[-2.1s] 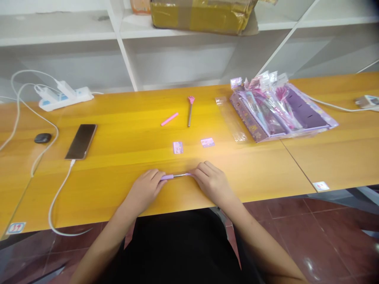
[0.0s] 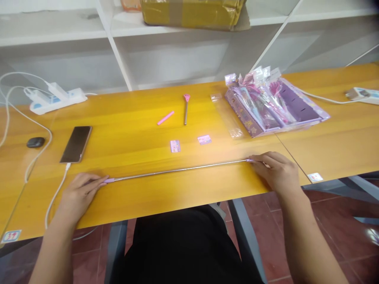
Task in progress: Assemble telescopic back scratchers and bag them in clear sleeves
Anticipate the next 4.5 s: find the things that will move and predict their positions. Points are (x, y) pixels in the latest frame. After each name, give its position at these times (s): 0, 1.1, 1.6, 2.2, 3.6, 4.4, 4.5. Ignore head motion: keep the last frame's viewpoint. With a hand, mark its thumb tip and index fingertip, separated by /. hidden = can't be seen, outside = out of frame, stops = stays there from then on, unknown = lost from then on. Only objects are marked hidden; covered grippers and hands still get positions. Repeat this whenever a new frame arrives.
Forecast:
purple telescopic back scratcher: (178, 170) (165, 140) (163, 139) (170, 148) (180, 141) (156, 137) (156, 137)
clear plastic sleeve: (227, 117) (227, 117) (225, 123) (175, 128) (112, 138) (92, 133) (99, 134)
left hand: (105, 182)/(113, 181) (159, 149)/(159, 152) (160, 150)/(157, 148) (179, 168)/(173, 163) (140, 133)/(141, 138) (131, 128)/(132, 131) (132, 129)/(133, 132)
right hand: (252, 158)/(249, 160) (216, 112)/(220, 115) (221, 117)/(225, 115) (173, 148)/(177, 143) (180, 143)/(182, 144) (179, 143)/(179, 142) (179, 143)/(179, 142)

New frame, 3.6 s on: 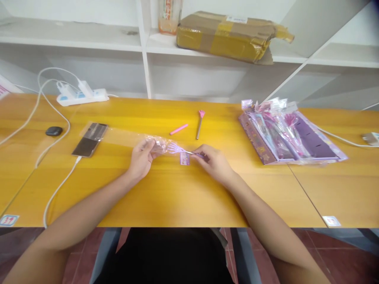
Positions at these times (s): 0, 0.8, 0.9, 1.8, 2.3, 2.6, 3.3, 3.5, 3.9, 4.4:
purple telescopic back scratcher: (192, 154) (170, 145) (169, 146) (158, 152) (147, 147) (149, 146) (161, 149) (164, 149) (167, 150) (172, 157)
clear plastic sleeve: (129, 139) (112, 132) (118, 134) (139, 143) (139, 143) (143, 142) (154, 141) (158, 139) (162, 142) (167, 148)
left hand: (157, 140)/(155, 144) (149, 133)/(148, 136) (149, 134)/(148, 137) (170, 153)/(170, 155) (174, 158)/(174, 158) (173, 157)/(171, 157) (181, 168)/(179, 173) (183, 175)/(180, 174) (184, 177)/(182, 177) (175, 163)/(175, 162)
right hand: (193, 156)/(193, 157) (192, 156)/(191, 154) (193, 156)/(191, 154) (183, 164)/(188, 164) (180, 166)/(183, 165) (184, 165)/(189, 168) (181, 172)/(182, 171) (180, 172)/(183, 172) (180, 172)/(182, 162) (181, 175)/(180, 173)

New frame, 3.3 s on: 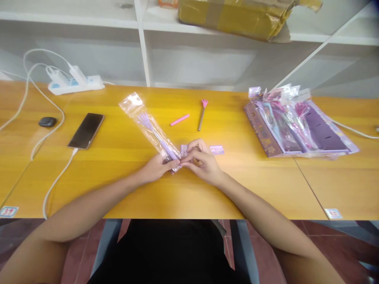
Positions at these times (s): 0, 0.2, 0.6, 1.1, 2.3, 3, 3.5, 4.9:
purple telescopic back scratcher: (160, 140) (163, 140) (167, 142) (172, 148) (176, 196) (177, 204) (178, 210) (179, 212)
clear plastic sleeve: (152, 132) (157, 129) (161, 132) (167, 140) (178, 198) (179, 207) (180, 212) (180, 212)
small purple label card: (184, 150) (184, 150) (184, 150) (184, 150) (186, 150) (192, 151) (181, 155) (179, 157)
left hand: (182, 160)/(179, 165) (183, 168)/(180, 167) (184, 170)/(182, 169) (175, 155)/(175, 154) (169, 157)/(168, 148) (173, 150)/(173, 150) (178, 163)/(179, 155) (179, 166)/(180, 150)
right hand: (181, 164)/(182, 163) (180, 164)/(183, 164) (181, 165)/(183, 154) (181, 168)/(180, 165) (186, 154)/(187, 147) (187, 153)/(192, 145) (183, 153)/(186, 154) (190, 151)/(180, 155)

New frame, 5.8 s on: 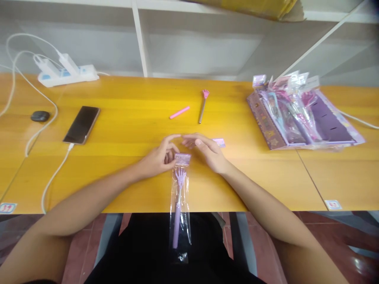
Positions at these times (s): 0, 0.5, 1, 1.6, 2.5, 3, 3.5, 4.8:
purple telescopic back scratcher: (178, 207) (178, 208) (178, 209) (178, 211) (199, 142) hidden hidden hidden
clear plastic sleeve: (180, 209) (180, 209) (179, 210) (180, 210) (193, 130) (286, 105) (287, 105) hidden
small purple label card: (182, 159) (181, 161) (182, 160) (182, 163) (176, 97) (278, 78) (277, 71) hidden
pink handle grip: (179, 113) (179, 113) (179, 113) (179, 113) (179, 113) (179, 113) (179, 113) (175, 145)
pink claw on telescopic metal rod: (203, 106) (203, 106) (203, 106) (203, 106) (203, 106) (203, 106) (203, 106) (227, 106)
left hand: (177, 162)/(181, 138) (175, 162)/(182, 149) (179, 161)/(181, 153) (179, 165)/(180, 157) (164, 130)/(163, 128) (168, 135)/(169, 134) (170, 138)/(171, 137) (176, 146)/(179, 145)
right hand: (195, 141)/(182, 139) (181, 154)/(179, 148) (178, 163)/(178, 156) (185, 166)/(183, 163) (199, 143)/(194, 135) (291, 108)/(299, 104) (243, 88)/(240, 97) (206, 105)/(216, 129)

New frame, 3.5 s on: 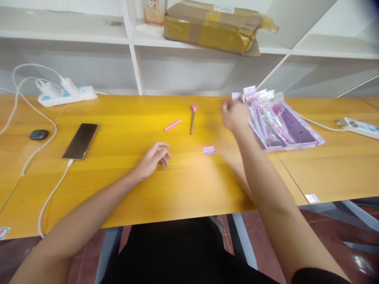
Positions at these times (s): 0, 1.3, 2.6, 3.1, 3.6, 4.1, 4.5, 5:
pink handle grip: (173, 125) (173, 155) (173, 160) stops
pink claw on telescopic metal rod: (193, 119) (212, 122) (207, 141) (213, 140) (212, 142) (209, 143) (206, 146) (198, 151)
left hand: (168, 149)/(168, 149) (173, 156)/(176, 155) (174, 160)/(175, 165) (175, 159)/(174, 166) (176, 159)/(175, 165) (174, 159)/(175, 165) (174, 159)/(175, 165) (175, 159)/(178, 164)
right hand: (226, 104)/(225, 111) (195, 122)/(206, 140) (206, 133)/(199, 144) (206, 135)/(196, 147) (233, 118)/(211, 128) (223, 124)/(208, 133) (218, 127)/(202, 139) (208, 135)/(189, 147)

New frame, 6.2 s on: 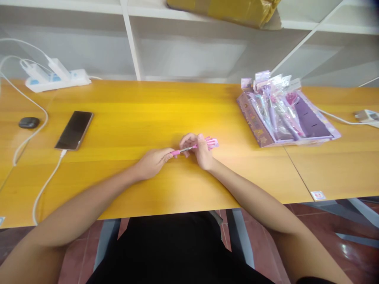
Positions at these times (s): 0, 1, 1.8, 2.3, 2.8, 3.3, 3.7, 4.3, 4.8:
pink handle grip: (169, 155) (142, 88) (32, 49) (53, 60) (158, 98) (155, 106) (155, 107) (109, 85) (93, 81)
pink claw on telescopic metal rod: (195, 147) (194, 85) (194, 52) (192, 61) (182, 94) (179, 104) (180, 104) (179, 82) (189, 84)
left hand: (174, 153)/(177, 157) (157, 90)/(150, 93) (35, 44)/(46, 53) (60, 58)/(65, 60) (160, 99)/(162, 101) (161, 107)/(157, 109) (162, 107)/(157, 109) (117, 85)/(114, 88) (104, 81)/(102, 84)
right hand: (201, 133)/(183, 147) (200, 81)/(203, 91) (308, 52)/(307, 59) (284, 64)/(284, 67) (195, 86)/(192, 96) (184, 101)/(186, 104) (185, 100)/(185, 104) (228, 79)/(225, 85) (256, 85)/(255, 87)

